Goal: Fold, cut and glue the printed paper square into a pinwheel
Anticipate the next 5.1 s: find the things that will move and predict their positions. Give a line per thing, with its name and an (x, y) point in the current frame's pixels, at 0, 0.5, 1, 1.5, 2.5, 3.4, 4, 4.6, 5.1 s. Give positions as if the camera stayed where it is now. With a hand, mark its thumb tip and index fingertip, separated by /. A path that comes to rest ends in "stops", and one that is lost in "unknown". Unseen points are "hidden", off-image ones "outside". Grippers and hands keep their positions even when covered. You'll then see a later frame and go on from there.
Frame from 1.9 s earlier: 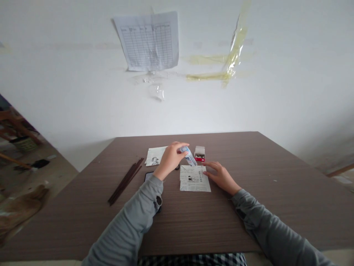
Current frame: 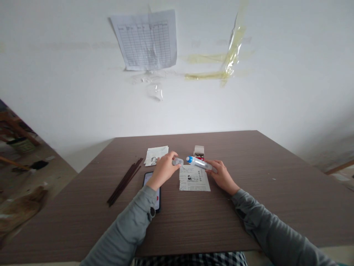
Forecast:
clear glue bottle with blue tip: (200, 163) (204, 159) (205, 158) (205, 159) (208, 160) (207, 162) (212, 162) (212, 159) (204, 165)
clear plastic glue cap: (178, 162) (183, 156) stops
left hand: (178, 165)/(179, 158) (183, 159)/(186, 156) stops
right hand: (205, 170)/(202, 162) (208, 168)/(206, 162) (209, 168)/(206, 162) (208, 168)/(206, 163) (207, 171)/(205, 165) (209, 166)/(203, 165) (213, 165)/(208, 156) (206, 161)/(212, 168) (198, 169)/(204, 172)

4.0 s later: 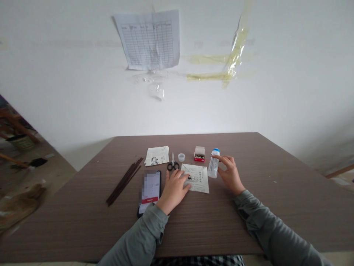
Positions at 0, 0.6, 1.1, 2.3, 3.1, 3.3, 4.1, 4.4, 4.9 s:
clear glue bottle with blue tip: (213, 163) (214, 160) (206, 166) (201, 169) (202, 168) (201, 169) (210, 165) (208, 164) (209, 162)
right hand: (215, 166)/(210, 157) (208, 162)/(214, 169) (200, 169)/(205, 173) (196, 172)/(202, 176) (197, 173)/(203, 175) (197, 173)/(202, 175) (203, 168)/(203, 159) (204, 168)/(202, 159) (208, 164)/(205, 159)

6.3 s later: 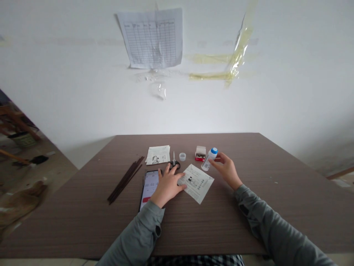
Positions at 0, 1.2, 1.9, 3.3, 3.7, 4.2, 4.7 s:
clear glue bottle with blue tip: (210, 160) (191, 150) stops
right hand: (206, 159)/(210, 158) (189, 152)/(190, 145) (198, 162)/(197, 157) (207, 185)/(199, 186) (202, 180)/(199, 179) (201, 177)/(200, 180) (202, 178)/(201, 182)

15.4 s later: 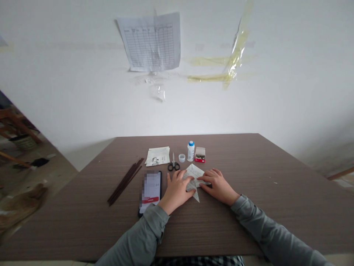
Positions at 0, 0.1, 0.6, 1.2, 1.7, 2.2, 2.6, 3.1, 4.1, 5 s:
left hand: (191, 191)/(194, 180) (192, 191)/(194, 180) (192, 191)/(193, 178) (192, 192)/(195, 179) (192, 191)/(195, 182) (191, 190)/(195, 182) (191, 190)/(195, 183) (190, 190)/(194, 182) (184, 187)/(193, 179) (182, 186)/(188, 180)

